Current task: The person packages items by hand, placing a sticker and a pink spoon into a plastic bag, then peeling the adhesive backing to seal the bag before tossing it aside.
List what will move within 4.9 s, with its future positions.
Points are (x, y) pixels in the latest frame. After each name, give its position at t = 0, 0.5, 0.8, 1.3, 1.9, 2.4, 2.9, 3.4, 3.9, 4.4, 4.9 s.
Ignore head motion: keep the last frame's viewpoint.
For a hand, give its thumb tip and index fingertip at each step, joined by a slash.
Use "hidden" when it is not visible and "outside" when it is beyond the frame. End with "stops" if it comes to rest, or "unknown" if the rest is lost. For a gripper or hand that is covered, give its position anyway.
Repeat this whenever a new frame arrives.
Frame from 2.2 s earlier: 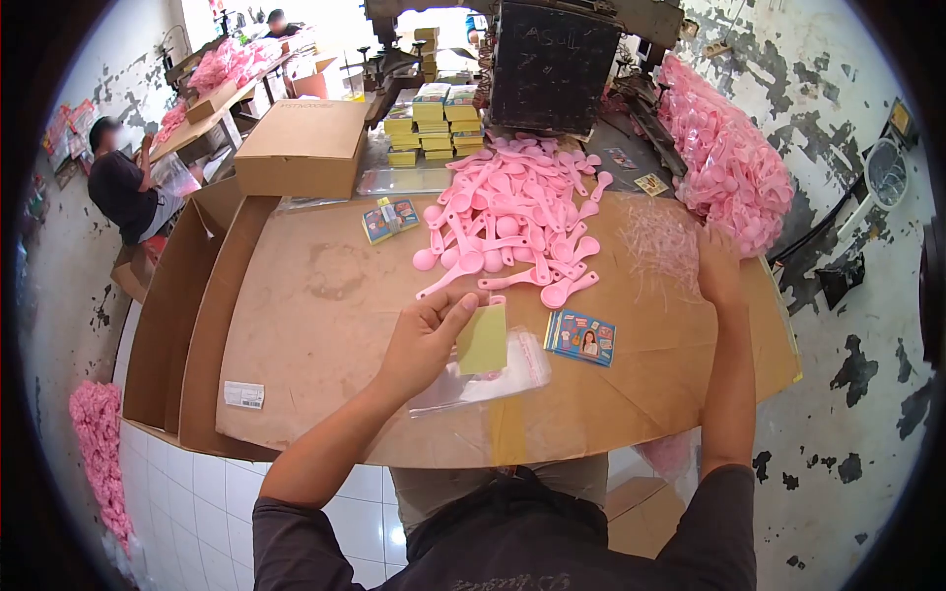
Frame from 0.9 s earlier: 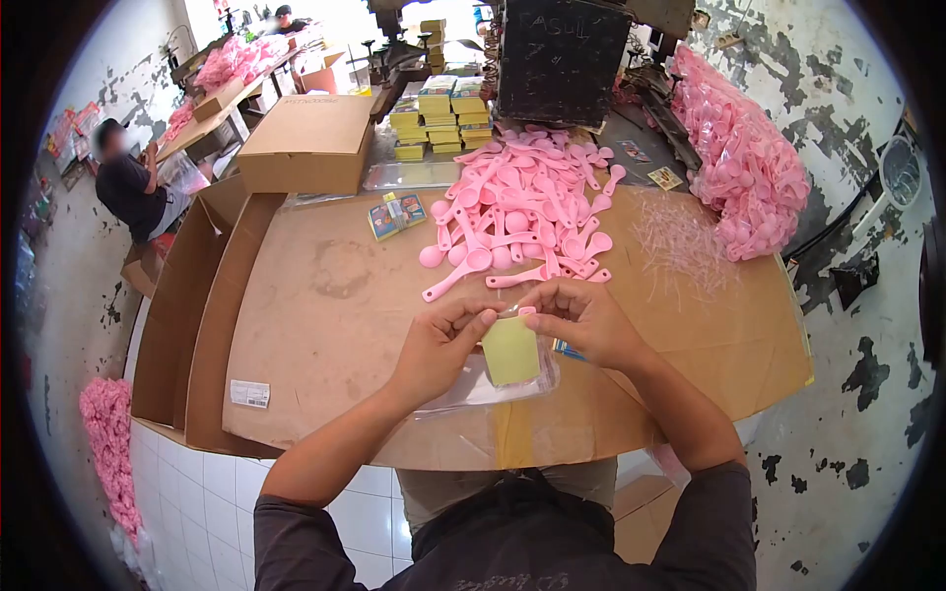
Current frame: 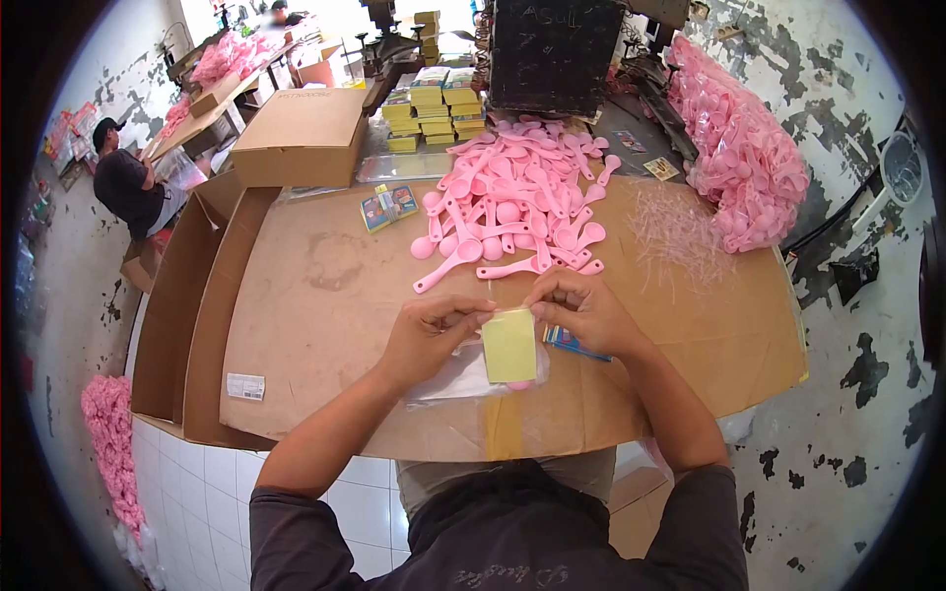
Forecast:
clear bag packed with sticker and pink spoon: (510, 347) (509, 350) (512, 349) (507, 329) (165, 295) hidden hidden hidden hidden hidden hidden
clear plastic bag: hidden hidden hidden hidden (472, 364) (476, 358) (464, 330) (472, 357) (481, 363) (482, 358) (486, 341)
blue sticker card with yellow back: (573, 343) (573, 343) (573, 343) (573, 343) (573, 343) (596, 321) (537, 343) (549, 311) (536, 330) (486, 350) (479, 343)
left hand: (478, 319)/(488, 307) (478, 326)/(491, 313) (487, 326)/(491, 315) (488, 313)/(493, 301) (297, 264)/(312, 241) (491, 332)/(489, 317) (470, 296)/(473, 295) (498, 324)/(504, 311) (506, 339)/(514, 314) (498, 328)/(505, 309) (488, 312)/(493, 291)
right hand: (536, 310)/(529, 305) (543, 318)/(530, 313) (535, 323)/(525, 307) (532, 334)/(519, 306) (598, 322)/(595, 296) (595, 302)/(590, 287) (539, 342)/(531, 329) (556, 302)/(550, 284) (542, 324)/(532, 304) (535, 334)/(525, 314) (514, 275)/(501, 252)

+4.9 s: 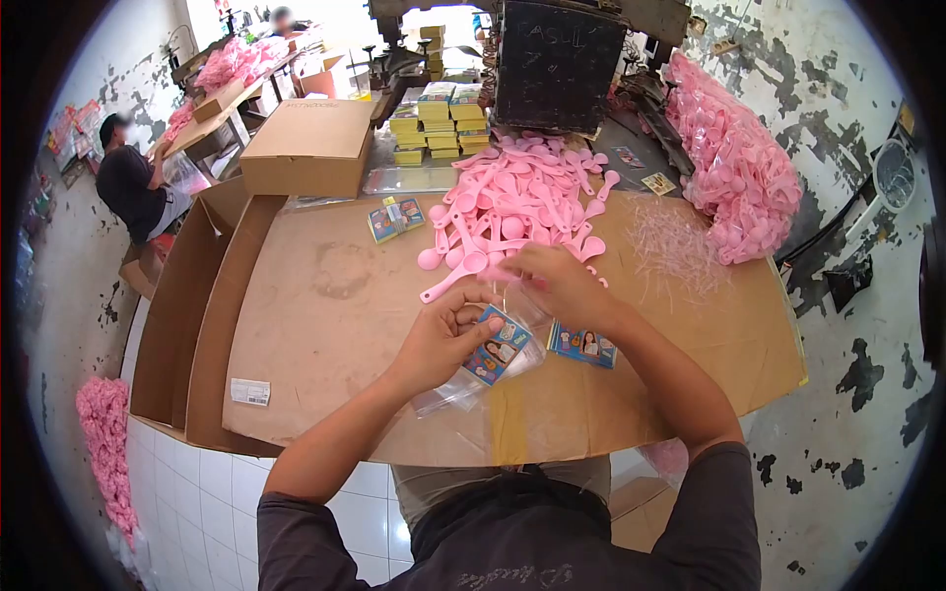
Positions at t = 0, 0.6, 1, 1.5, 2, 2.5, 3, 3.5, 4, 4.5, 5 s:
clear plastic bag: (494, 349) (499, 352) (505, 365) (515, 345) (507, 361) (508, 367) (498, 347) (509, 343) (514, 342) (519, 351) (517, 352)
blue sticker card with yellow back: (495, 346) (502, 352) (512, 365) (521, 353) (507, 371) (506, 375) (498, 350) (509, 346) (514, 345) (520, 353) (518, 353)
pink plastic spoon: (510, 272) (513, 321) (502, 365) (512, 357) (513, 340) (523, 347) (514, 320) (525, 312) hidden hidden hidden
left hand: (497, 320)/(500, 301) (502, 321)/(512, 315) (499, 326)/(513, 308) (515, 337)/(527, 306) (505, 324)/(516, 297) (511, 334)/(511, 302) (490, 308)/(503, 304) (492, 311)/(505, 302) (492, 320)/(505, 304) (487, 330)/(503, 319) (493, 326)/(501, 318)
right hand: (520, 286)/(508, 264) (527, 296)/(531, 253) (531, 325)/(519, 322) (537, 318)/(535, 302) (529, 301)/(531, 281) (532, 290)/(537, 267) (710, 245)/(702, 221) (530, 319)/(521, 305) (544, 311)/(535, 305) (553, 322)/(536, 314) (541, 322)/(529, 303)

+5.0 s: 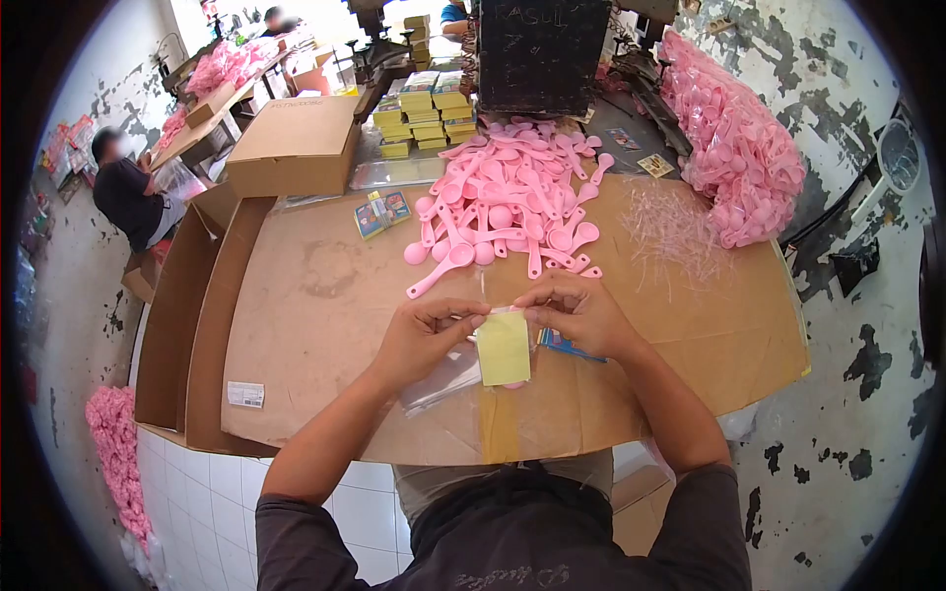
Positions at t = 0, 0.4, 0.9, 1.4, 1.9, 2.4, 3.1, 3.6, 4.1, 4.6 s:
clear plastic bag: (504, 347) (493, 325) (182, 287) hidden hidden hidden hidden hidden hidden hidden
blue sticker card with yellow back: (504, 349) (493, 326) (182, 287) hidden hidden hidden hidden hidden hidden hidden
clear plastic bag: hidden hidden (458, 359) (463, 354) (456, 357) (456, 330) (468, 361) (473, 367) (470, 371) (478, 381)
blue sticker card with yellow back: (569, 344) (569, 344) (569, 344) (576, 318) (496, 335) (513, 313) (500, 317) (471, 356) (460, 366) (459, 385)
pink plastic spoon: hidden hidden (562, 275) (562, 275) (562, 275) (562, 275) (562, 275) (564, 280) (536, 321) (518, 321)
left hand: (478, 322)/(486, 312) (479, 316)/(483, 292) (304, 255)/(319, 232) (471, 331)/(467, 310) (471, 326)/(467, 316) (453, 303)/(457, 287) (497, 338)/(501, 311) (489, 331)/(498, 316) (489, 333)/(498, 318) (493, 336)/(500, 324)
right hand: (527, 316)/(515, 296) (519, 325)/(503, 290) (597, 325)/(595, 298) (585, 310)/(581, 299) (528, 349)/(513, 332) (543, 320)/(529, 297) (540, 311)/(532, 291) (573, 284)/(564, 272) (552, 318)/(541, 306) (515, 279)/(504, 271)

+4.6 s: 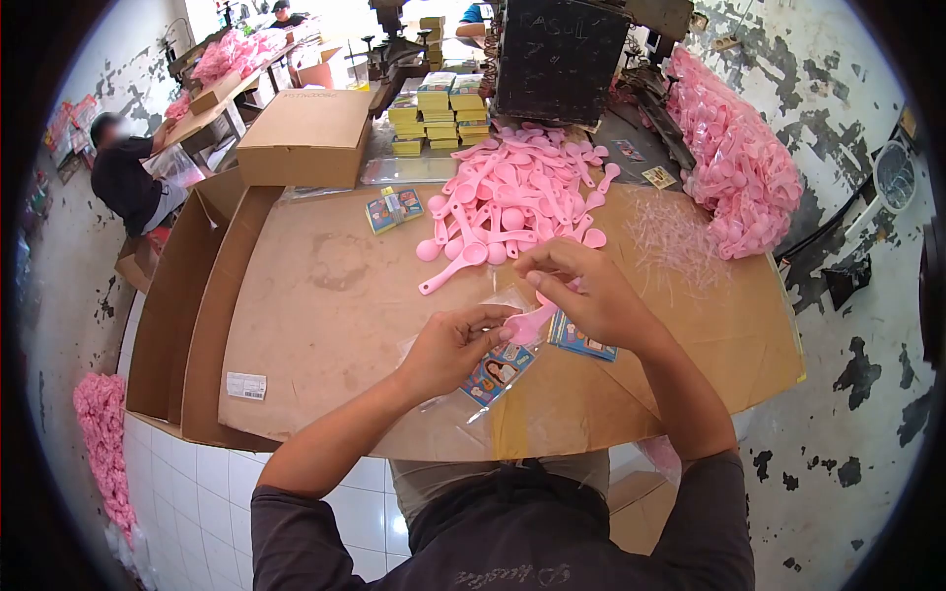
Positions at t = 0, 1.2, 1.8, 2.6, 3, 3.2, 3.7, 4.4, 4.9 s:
clear plastic bag: (491, 377) (517, 351) (498, 375) (497, 368) (497, 349) (503, 343) (515, 338) stops
blue sticker card with yellow back: (498, 372) (517, 364) (498, 386) (496, 378) (497, 358) (503, 351) (515, 342) stops
pink plastic spoon: (537, 318) (523, 334) (524, 339) (525, 345) (504, 318) (506, 315) (518, 302) stops
left hand: (509, 332)/(516, 322) (519, 332)/(528, 293) (515, 340)/(513, 308) (515, 339)/(520, 300) (496, 308)/(497, 275) (496, 304)/(499, 278) (494, 309)/(502, 290) (488, 320)/(501, 302) (490, 317)/(499, 310)
right hand: (537, 277)/(525, 269) (537, 314)/(527, 281) (520, 301)/(517, 279) (530, 300)/(535, 290) (705, 229)/(705, 212) (683, 250)/(685, 229) (533, 312)/(521, 295) (547, 309)/(538, 302) (545, 312)/(537, 308)

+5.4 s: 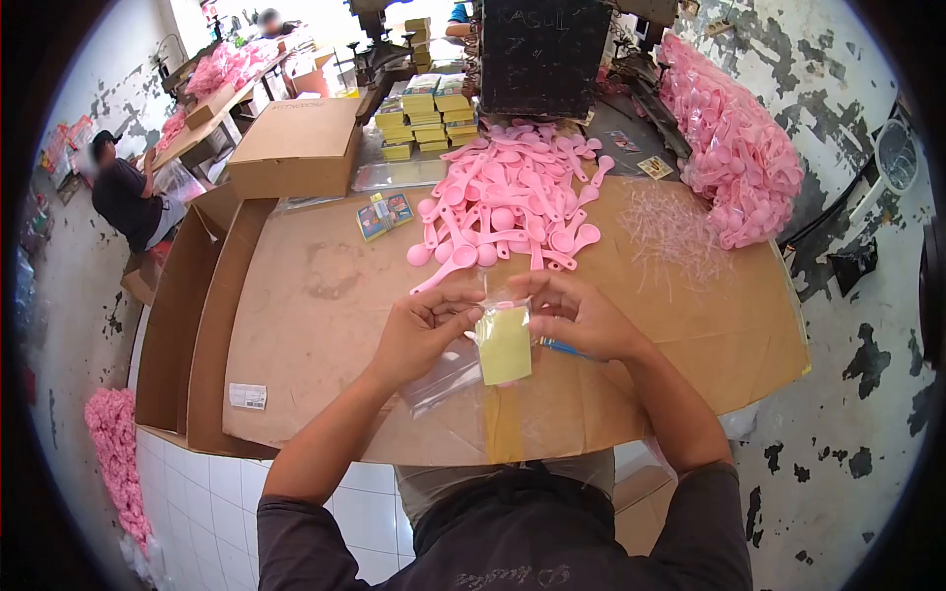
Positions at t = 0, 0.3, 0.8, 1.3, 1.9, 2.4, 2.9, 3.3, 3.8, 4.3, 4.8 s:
clear plastic bag: (504, 343) (493, 335) (169, 306) hidden hidden hidden hidden hidden hidden hidden hidden
blue sticker card with yellow back: (504, 344) (494, 337) (167, 309) hidden hidden hidden hidden hidden hidden hidden hidden
pink plastic spoon: (504, 306) (343, 300) (174, 291) hidden hidden hidden hidden hidden hidden hidden hidden
clear plastic bag: hidden hidden (474, 354) (474, 354) (477, 350) (468, 354) (456, 352) (462, 352) (469, 331) (474, 326) (471, 359)
blue sticker card with yellow back: (565, 347) (565, 347) (565, 347) (565, 347) (585, 330) (572, 316) (526, 329) (526, 314) (546, 283) (536, 284) (528, 314)
left hand: (477, 315)/(481, 297) (474, 328)/(480, 298) (158, 333)/(180, 303) (301, 291)/(304, 255) (485, 329)/(471, 315) (481, 323)/(473, 308) (477, 321)/(467, 314) (475, 318)/(467, 310) (467, 297)/(467, 289) (483, 311)/(487, 294) (497, 330)/(501, 309)
right hand: (528, 317)/(518, 294) (525, 340)/(518, 323) outside/(670, 582) (751, 585)/(766, 557) (596, 328)/(597, 308) (577, 317)/(574, 300) (537, 339)/(522, 320) (544, 316)/(532, 294) (560, 283)/(557, 258) (552, 282)/(550, 256) (545, 300)/(540, 269)

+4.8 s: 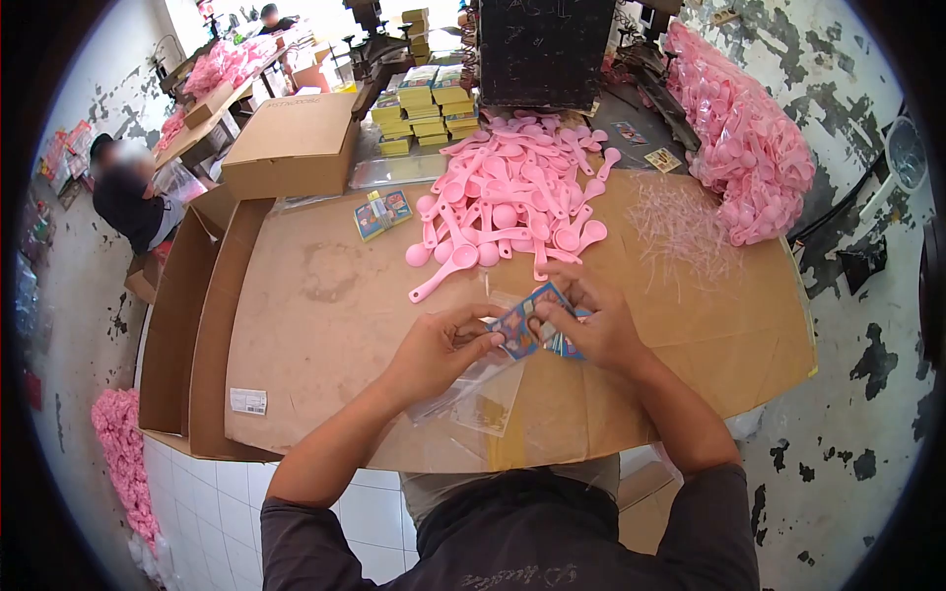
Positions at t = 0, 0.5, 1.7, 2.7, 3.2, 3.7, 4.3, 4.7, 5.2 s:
clear plastic bag: (470, 369) (468, 369) (470, 375) (476, 362) (483, 388) (484, 371) (503, 361) (505, 349) (513, 353)
blue sticker card with yellow back: (531, 319) (527, 318) (483, 373) (486, 388) (488, 398) (487, 379) (503, 366) (506, 353) (513, 356)
pink plastic spoon: hidden hidden (542, 334) (505, 330) (502, 337) (500, 342) hidden hidden hidden
left hand: (498, 337)/(503, 314) (498, 339)/(500, 308) (496, 345)/(504, 318) (503, 369)/(509, 302) (496, 348)/(495, 298) (490, 343)/(498, 295) (495, 324)/(504, 310) (491, 323)/(499, 301) (482, 331)/(501, 316)
right hand: (549, 305)/(543, 272) (540, 312)/(543, 273) (555, 328)/(544, 316) (537, 320)/(521, 306) (504, 325)/(497, 302) (676, 227)/(671, 223) (521, 343)/(509, 313) (534, 314)/(526, 302) (547, 317)/(533, 311)

